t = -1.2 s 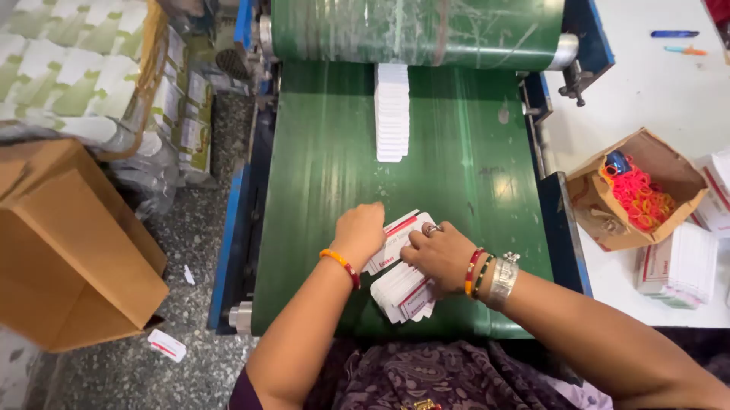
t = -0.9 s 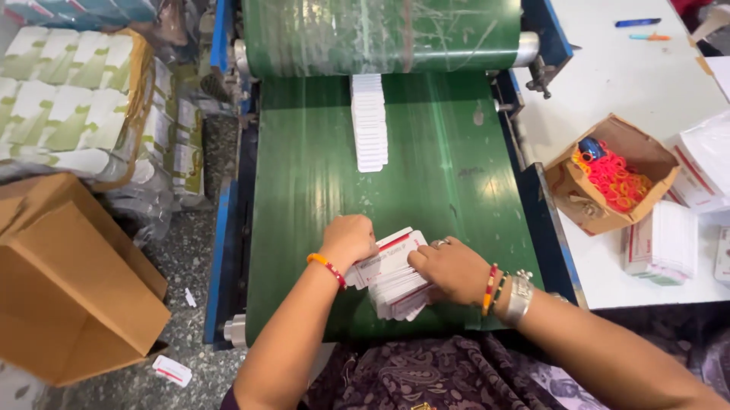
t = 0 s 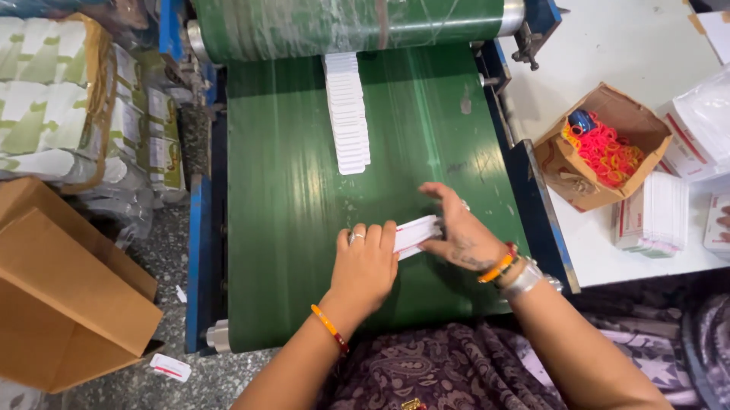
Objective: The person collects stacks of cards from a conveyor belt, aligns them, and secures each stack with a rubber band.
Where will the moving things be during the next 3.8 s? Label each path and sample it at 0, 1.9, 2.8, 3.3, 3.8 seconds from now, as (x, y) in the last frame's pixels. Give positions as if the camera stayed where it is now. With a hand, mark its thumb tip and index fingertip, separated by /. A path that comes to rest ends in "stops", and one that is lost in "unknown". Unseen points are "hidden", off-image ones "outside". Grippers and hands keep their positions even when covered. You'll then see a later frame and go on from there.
stack of white and red cards: (411, 237) (413, 218) (400, 146) (451, 185) (399, 210)
right hand: (422, 246)/(427, 187) (430, 244)/(432, 223) (409, 145)/(391, 143) (466, 195)/(469, 176) (421, 216)/(418, 194)

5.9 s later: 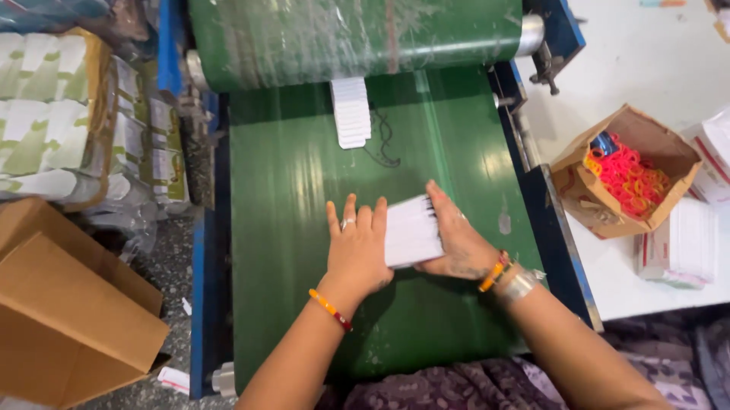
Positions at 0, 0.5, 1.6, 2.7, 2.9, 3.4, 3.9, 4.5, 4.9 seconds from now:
stack of white and red cards: (408, 232) (394, 240) (438, 302) (442, 269) (477, 270) (471, 276) (431, 276) (451, 274) (433, 288)
left hand: (386, 262)/(378, 198) (398, 263)/(381, 200) (443, 331)/(454, 284) (342, 170)/(349, 169) (354, 125)/(359, 125) (371, 140)/(373, 147) (432, 288)/(433, 226) (437, 316)/(437, 229) (427, 322)/(446, 238)
right hand: (424, 263)/(441, 178) (390, 242)/(394, 195) (492, 267)/(481, 273) (460, 304)/(458, 242) (488, 303)/(495, 245) (487, 311)/(489, 249) (451, 313)/(441, 241) (481, 261)/(477, 215) (442, 320)/(429, 245)

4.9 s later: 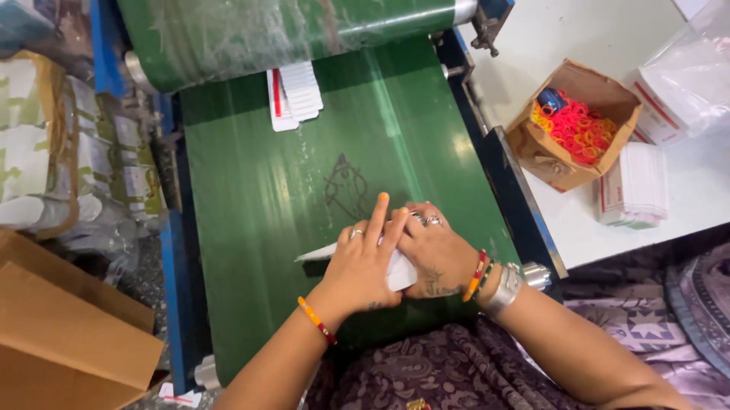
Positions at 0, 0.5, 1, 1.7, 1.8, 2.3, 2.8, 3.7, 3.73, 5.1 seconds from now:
stack of white and red cards: (394, 262) (366, 234) (387, 192) (402, 208) (403, 208) (417, 273) (434, 294) (383, 242) (380, 240) (441, 235)
red rubber band: hidden hidden hidden hidden hidden hidden (470, 220) (415, 261) (412, 254) hidden
left hand: (393, 296)/(399, 211) (329, 219)/(325, 179) (355, 197)/(331, 145) (371, 245)/(380, 168) (373, 249)/(376, 175) (388, 294)/(423, 255) (422, 335)/(392, 247) (356, 250)/(391, 216) (355, 250)/(390, 214) (431, 277)/(409, 201)
right hand: (407, 292)/(384, 220) (394, 265)/(371, 188) (392, 241)/(390, 161) (399, 214)/(413, 163) (415, 205)/(416, 165) (470, 220)/(419, 230) (558, 234)/(497, 207) (468, 342)/(455, 306) (470, 342)/(456, 308) (505, 261)/(502, 252)

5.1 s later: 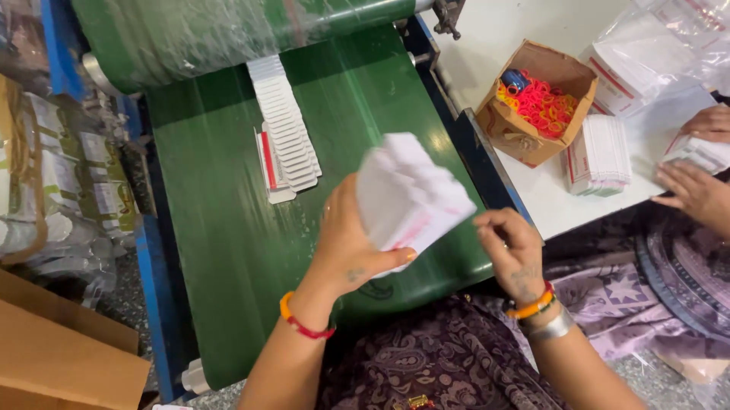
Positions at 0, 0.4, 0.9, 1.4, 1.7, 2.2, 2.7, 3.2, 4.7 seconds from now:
stack of white and red cards: (411, 203) (407, 231) (391, 234) (396, 243) (379, 239) (569, 213) (570, 189) stops
left hand: (407, 250)/(380, 178) (404, 271)/(369, 187) (348, 240)/(333, 194) (374, 241)/(344, 202) (472, 282)/(436, 215) (593, 388)/(548, 295) (304, 257)/(285, 237) (271, 220)/(263, 223) (348, 295)/(344, 275)
right hand: (479, 231)/(476, 222) (462, 216)/(458, 174) (431, 233)/(434, 183) (418, 239)/(431, 183) (402, 274)/(379, 200) (553, 232)/(591, 177) (542, 202)/(605, 171) (442, 253)/(440, 237) (413, 228)/(424, 195)

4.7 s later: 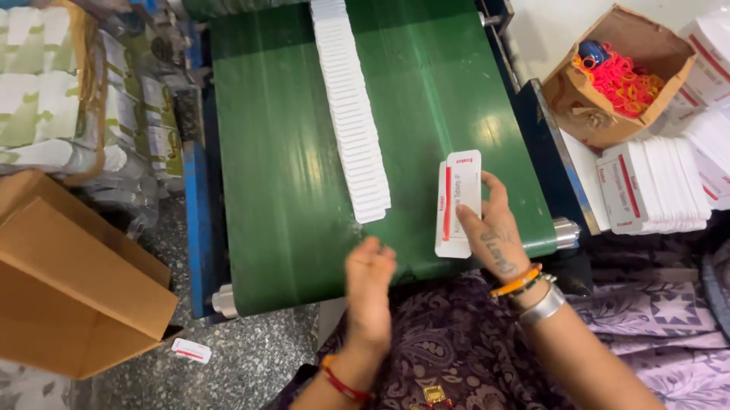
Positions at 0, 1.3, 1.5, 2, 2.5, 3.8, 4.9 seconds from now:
stack of white and red cards: (351, 120) (352, 72) (350, 89) (373, 217) (427, 259) (347, 210) (414, 201)
left hand: (384, 265)/(381, 245) (321, 43)/(342, 45) (324, 57)/(333, 56) (376, 218)/(366, 194) (438, 280)/(382, 187) (356, 172)/(346, 139) (368, 149)/(368, 135)
right hand: (460, 207)/(477, 176) (364, 26)/(338, 48) (348, 47)/(332, 65) (394, 246)/(392, 199) (404, 269)/(428, 197) (373, 236)/(367, 150) (432, 236)/(421, 178)

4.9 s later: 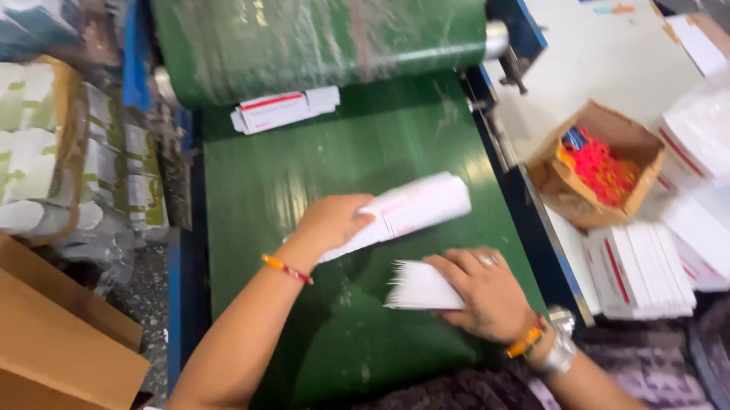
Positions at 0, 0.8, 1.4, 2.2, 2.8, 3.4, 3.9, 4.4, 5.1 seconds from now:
stack of white and red cards: (427, 286) (433, 279) (390, 290) (417, 252) (417, 244) (427, 250) (430, 319) (472, 314) (429, 268)
yellow rubber band: hidden hidden hidden hidden hidden hidden hidden (527, 276) (471, 360)
left hand: (371, 217)/(371, 202) (404, 319)/(416, 235) (382, 330)/(370, 237) (389, 283)/(397, 211) (397, 279)/(400, 209) (415, 290)/(406, 226) (414, 359)/(441, 311) (456, 359)/(439, 278) (438, 301)/(448, 263)
right hand: (439, 312)/(428, 253) (516, 258)/(517, 205) (419, 322)/(402, 253) (449, 266)/(456, 195) (594, 179)/(596, 181) (571, 199)/(572, 198) (478, 314)/(477, 301) (581, 350)/(555, 282) (503, 401)/(485, 371)

